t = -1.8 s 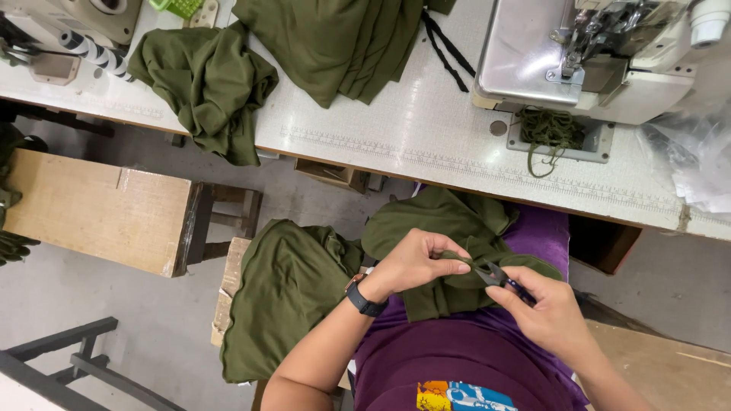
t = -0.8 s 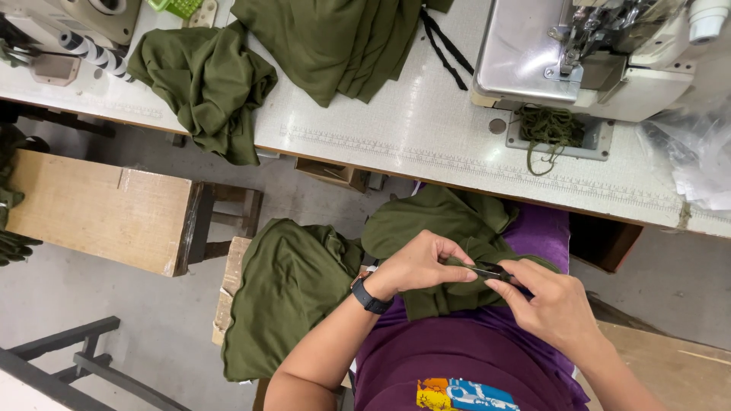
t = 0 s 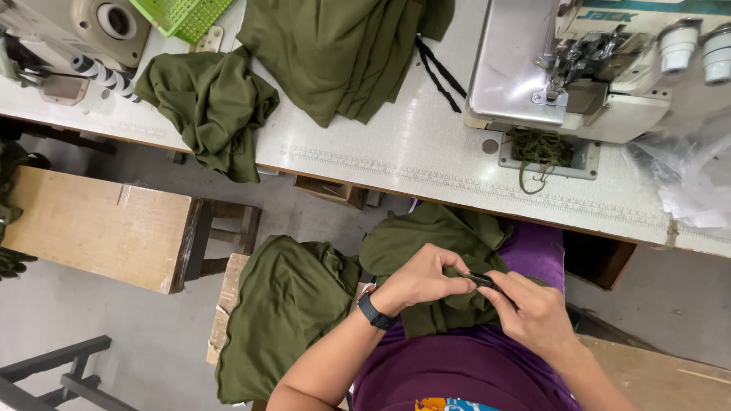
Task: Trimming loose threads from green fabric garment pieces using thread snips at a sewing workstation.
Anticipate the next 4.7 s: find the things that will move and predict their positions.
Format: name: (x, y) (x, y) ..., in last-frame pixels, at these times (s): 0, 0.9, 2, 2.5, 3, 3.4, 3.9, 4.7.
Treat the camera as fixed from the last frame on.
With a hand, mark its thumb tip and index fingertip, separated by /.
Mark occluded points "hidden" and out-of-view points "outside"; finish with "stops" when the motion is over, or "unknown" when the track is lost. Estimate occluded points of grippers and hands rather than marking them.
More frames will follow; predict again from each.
blue thread snips: (489, 284) (517, 270) (512, 297) (515, 289) (521, 286) (525, 275) (529, 265) (514, 283)
left hand: (475, 283)/(467, 287) (468, 258)/(466, 262) (466, 260)/(470, 264) (468, 265)/(472, 271) (472, 263)/(478, 264) (472, 258)/(476, 250) (458, 243)/(455, 248) (461, 262)/(462, 248)
right hand: (484, 290)/(490, 278) (488, 273)/(495, 277) (487, 297)/(483, 286) (492, 279)/(488, 278) (496, 282)/(502, 262) (497, 271)/(500, 271) (504, 267)/(500, 253) (492, 286)/(487, 280)

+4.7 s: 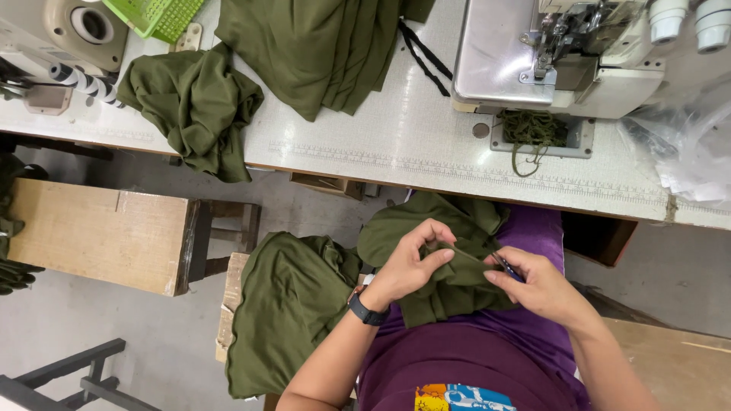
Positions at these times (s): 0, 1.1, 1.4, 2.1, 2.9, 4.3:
blue thread snips: (511, 271) (494, 285) (494, 285) (495, 288) (478, 283) (498, 280)
left hand: (455, 254)/(455, 239) (472, 280)/(474, 276) (474, 280)/(476, 278) (474, 284)/(474, 281) (477, 292)/(475, 287) (467, 252)/(469, 254)
right hand: (489, 275)/(483, 269) (485, 290)/(472, 276) (485, 288)/(475, 279) (484, 294)/(481, 278) (480, 286)/(493, 311) (479, 279)/(476, 260)

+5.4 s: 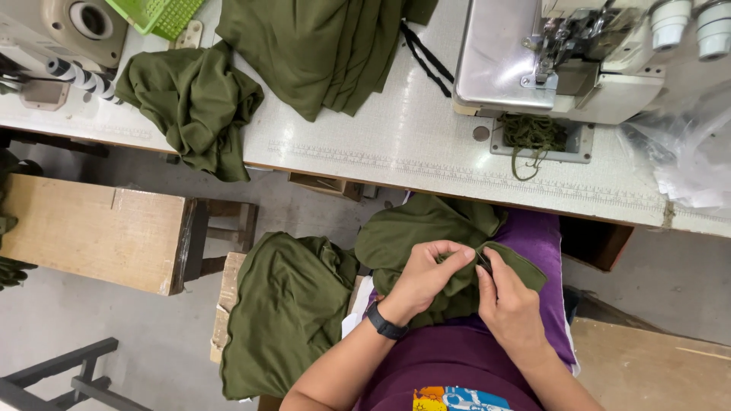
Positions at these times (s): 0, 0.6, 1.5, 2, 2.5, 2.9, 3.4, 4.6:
blue thread snips: (488, 266) (515, 268) (494, 275) (494, 275) (488, 281) (492, 264) (491, 264) (487, 287)
left hand: (473, 253)/(474, 255) (467, 259)/(466, 242) (466, 254)/(470, 248) (468, 254)/(470, 247) (473, 253)/(471, 248) (470, 252)/(469, 245) (471, 252)/(469, 245) (469, 252)/(473, 250)
right hand: (482, 271)/(488, 252) (499, 265)/(499, 252) (475, 273)/(473, 263) (476, 272)/(478, 260) (488, 266)/(477, 273) (483, 263)/(474, 262) (484, 264)/(475, 261) (479, 259)/(476, 271)

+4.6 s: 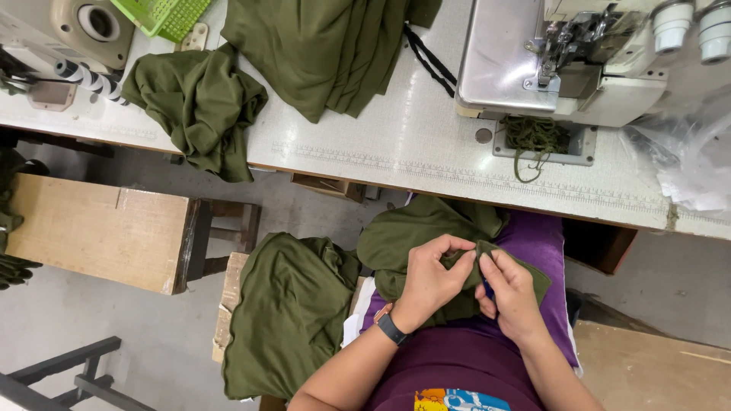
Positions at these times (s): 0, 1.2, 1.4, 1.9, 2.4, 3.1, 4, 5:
blue thread snips: (489, 288) (485, 282) (487, 287) (504, 278) (525, 270) (537, 266) (507, 279) (501, 279)
right hand: (481, 260)/(477, 272) (485, 261)/(479, 274) (480, 262)/(473, 270) (505, 251)/(495, 261) (492, 273)/(492, 250) (509, 268)/(513, 251) (489, 277)/(486, 266) (480, 278)/(485, 264)

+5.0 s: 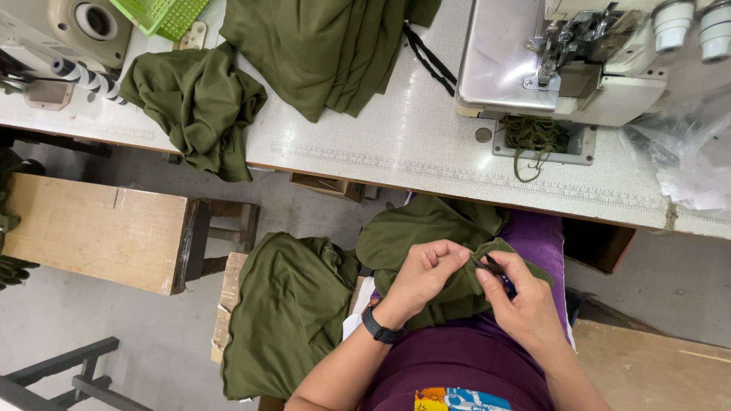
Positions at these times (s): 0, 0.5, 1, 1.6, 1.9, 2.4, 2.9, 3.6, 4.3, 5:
blue thread snips: (501, 279) (485, 262) (498, 278) (496, 277) (496, 277) (494, 278) (487, 272) (488, 270) (490, 271) (485, 288)
right hand: (480, 277)/(485, 264) (483, 269)/(484, 247) (480, 277)/(478, 262) (477, 278)/(475, 262) (477, 277)/(474, 261) (476, 277)/(476, 262) (478, 273)/(474, 268) (478, 273)/(473, 263) (476, 274)/(472, 260) (476, 264)/(475, 278)

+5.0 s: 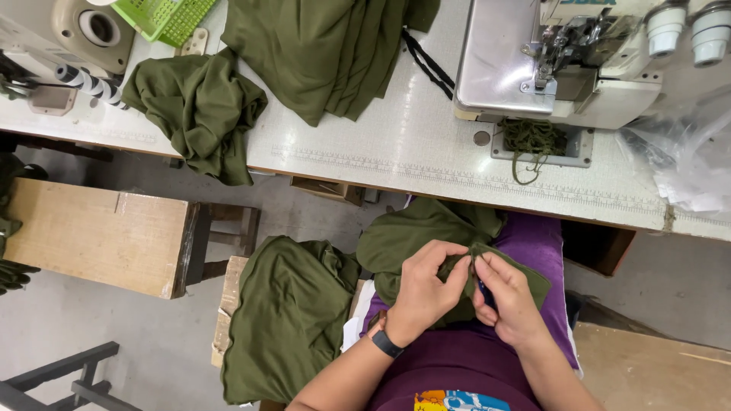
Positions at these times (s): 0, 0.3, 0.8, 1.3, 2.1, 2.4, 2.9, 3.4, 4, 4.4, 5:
blue thread snips: (484, 288) (480, 280) (478, 279) (480, 278) (499, 296) (617, 200) (632, 185) stops
left hand: (465, 258)/(466, 253) (465, 259)/(463, 265) (462, 257)/(462, 262) (460, 260)/(458, 264) (470, 253)/(469, 255) (460, 248)/(461, 249) (470, 255)/(468, 252) (470, 269)/(468, 266) (470, 286)/(468, 275) (461, 275)/(463, 271) (468, 285)/(468, 283)
right hand: (475, 264)/(475, 278) (479, 264)/(470, 267) (475, 264)/(461, 263) (478, 266)/(472, 273) (485, 262)/(479, 270) (596, 193)/(617, 168) (483, 263)/(479, 255) (476, 271)/(474, 279) (486, 287)/(495, 288) (471, 285)/(472, 290) (479, 293)/(489, 298)

